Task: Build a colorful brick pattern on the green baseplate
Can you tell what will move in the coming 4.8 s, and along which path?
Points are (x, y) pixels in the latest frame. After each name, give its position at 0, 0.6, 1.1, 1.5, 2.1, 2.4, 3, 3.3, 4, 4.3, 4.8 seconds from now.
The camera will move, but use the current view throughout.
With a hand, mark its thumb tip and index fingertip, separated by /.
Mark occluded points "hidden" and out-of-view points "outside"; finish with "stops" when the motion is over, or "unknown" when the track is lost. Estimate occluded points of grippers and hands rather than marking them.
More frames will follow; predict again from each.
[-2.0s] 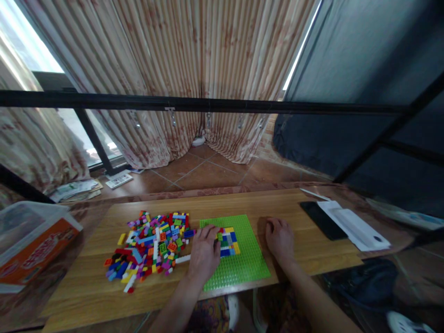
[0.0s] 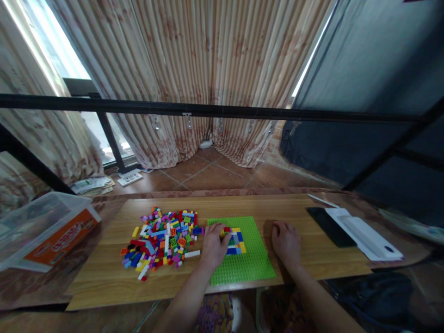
small orange brick: (182, 242) (182, 242) (182, 242) (182, 242) (182, 242) (182, 242) hidden hidden (206, 245) (217, 239) (222, 235)
left hand: (228, 234)/(227, 227) (228, 236)/(227, 227) (234, 243)/(229, 228) (232, 239)/(228, 225) (229, 236)/(225, 225) (229, 236)/(230, 223) (180, 244)/(181, 234) (182, 245)/(184, 237) (203, 239)/(205, 241) (215, 241)/(220, 234) (222, 235)/(228, 235)

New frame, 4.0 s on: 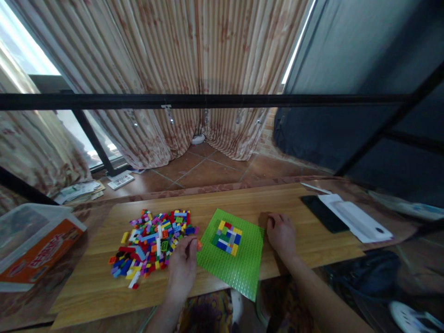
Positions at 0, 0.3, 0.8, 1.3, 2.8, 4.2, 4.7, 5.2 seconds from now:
small orange brick: (199, 245) (211, 238) (216, 233) (216, 232) (219, 232) stops
left hand: (195, 240)/(198, 241) (209, 240)/(214, 233) (216, 233)/(223, 232) (217, 232)/(221, 230) (221, 231)/(221, 232) (189, 234)/(192, 231) (190, 234)/(192, 230) (188, 231)/(189, 223)

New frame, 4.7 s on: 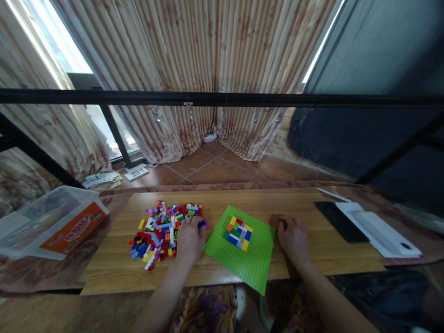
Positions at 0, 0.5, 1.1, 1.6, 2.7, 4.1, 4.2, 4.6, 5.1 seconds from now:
dark blue brick: (201, 224) (197, 220) (224, 236) (229, 233) hidden hidden hidden hidden hidden
left hand: (201, 227)/(203, 223) (199, 223)/(201, 216) (226, 239)/(228, 231) (229, 235)/(233, 232) (229, 232)/(228, 228) (236, 247)/(236, 230) stops

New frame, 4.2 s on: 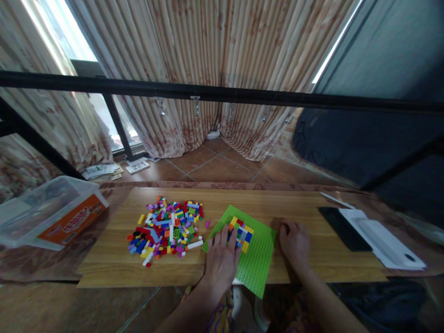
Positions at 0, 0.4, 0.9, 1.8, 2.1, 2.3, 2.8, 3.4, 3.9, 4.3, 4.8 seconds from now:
left hand: (237, 247)/(236, 231) (237, 247)/(236, 231) (237, 248)/(236, 231) (226, 245)/(229, 233) stops

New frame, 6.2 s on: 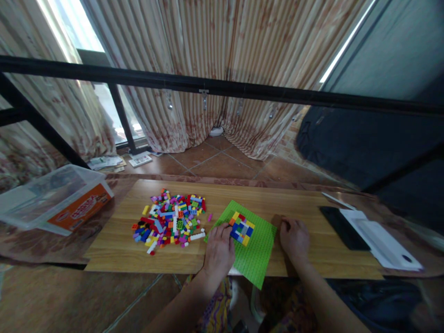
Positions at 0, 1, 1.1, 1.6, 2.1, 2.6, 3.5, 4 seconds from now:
long white brick: (198, 236) (198, 235) (199, 235) (218, 233) (229, 231) stops
left hand: (229, 238)/(235, 229) (192, 237)/(194, 235) (194, 236)/(196, 236) (217, 237)/(219, 234) (232, 237)/(230, 225) (234, 236)/(229, 224) (229, 230)/(229, 226) (230, 230)/(230, 230)

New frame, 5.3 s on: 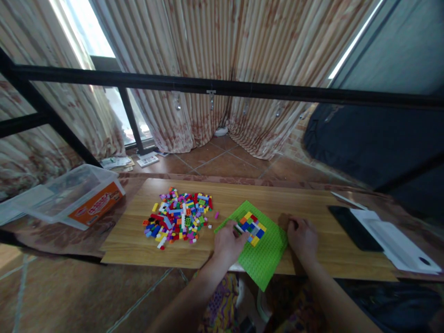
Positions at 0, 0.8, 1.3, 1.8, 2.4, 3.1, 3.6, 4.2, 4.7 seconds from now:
green baseplate with brick pattern: (254, 239) (253, 236) (245, 235) stops
long white brick: (240, 229) (243, 217) (236, 218) (236, 218) (236, 218) (236, 218) hidden hidden hidden
small lilac brick: hidden hidden hidden hidden hidden (227, 213) (237, 211) stops
left hand: (246, 234)/(240, 228) (245, 224)/(246, 219) (237, 223)/(238, 213) (213, 233)/(216, 222) (197, 215)/(199, 214) (229, 217)/(231, 210) (236, 212)/(238, 210) (238, 212)/(242, 213) (237, 215)/(243, 209)

